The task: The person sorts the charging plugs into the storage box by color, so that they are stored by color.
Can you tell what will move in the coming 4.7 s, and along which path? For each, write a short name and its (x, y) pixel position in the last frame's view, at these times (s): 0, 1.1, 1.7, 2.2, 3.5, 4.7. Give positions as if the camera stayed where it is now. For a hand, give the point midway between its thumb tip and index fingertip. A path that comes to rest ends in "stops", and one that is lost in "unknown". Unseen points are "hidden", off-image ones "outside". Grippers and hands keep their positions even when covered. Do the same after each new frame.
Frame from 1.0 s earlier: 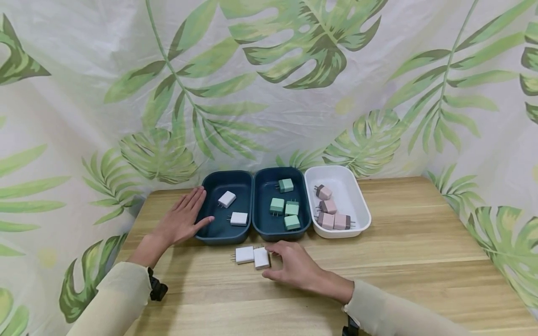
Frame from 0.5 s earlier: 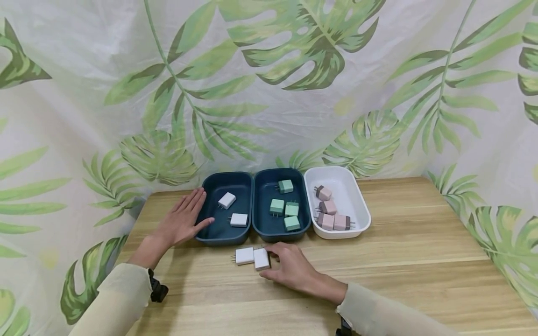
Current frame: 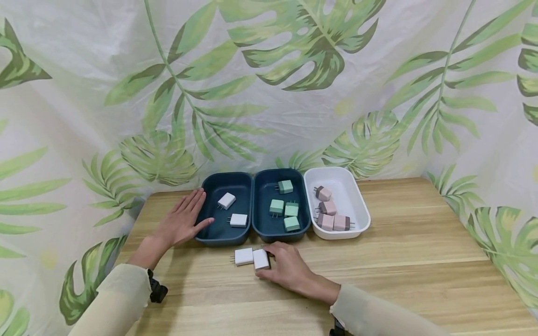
white charging plug: (261, 259) (263, 265) (263, 264) (262, 265) (254, 238) (243, 210)
right hand: (249, 259) (252, 264) (252, 262) (250, 263) (241, 237) (231, 209)

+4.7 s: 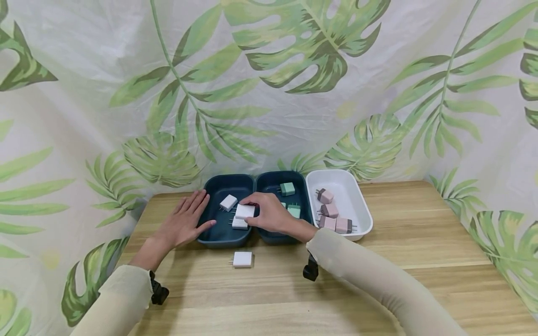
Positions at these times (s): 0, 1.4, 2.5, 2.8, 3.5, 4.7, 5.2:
white charging plug: (245, 212) (240, 202) (240, 209) stops
right hand: (233, 211) (229, 201) (231, 200) (229, 205) (230, 221) (235, 256) (236, 261)

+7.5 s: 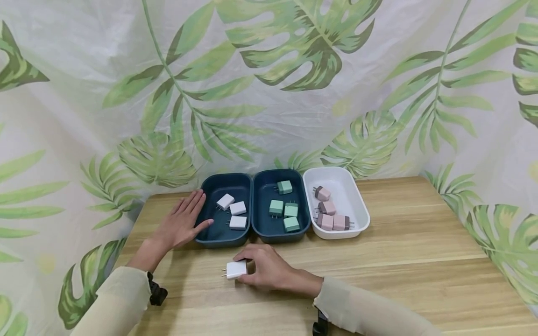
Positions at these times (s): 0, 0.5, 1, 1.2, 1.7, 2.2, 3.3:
white charging plug: (236, 270) (235, 265) (235, 255) (237, 249) (239, 236) (236, 228) (233, 226)
right hand: (226, 267) (226, 263) (226, 253) (227, 249) (230, 235) (227, 228) (224, 225)

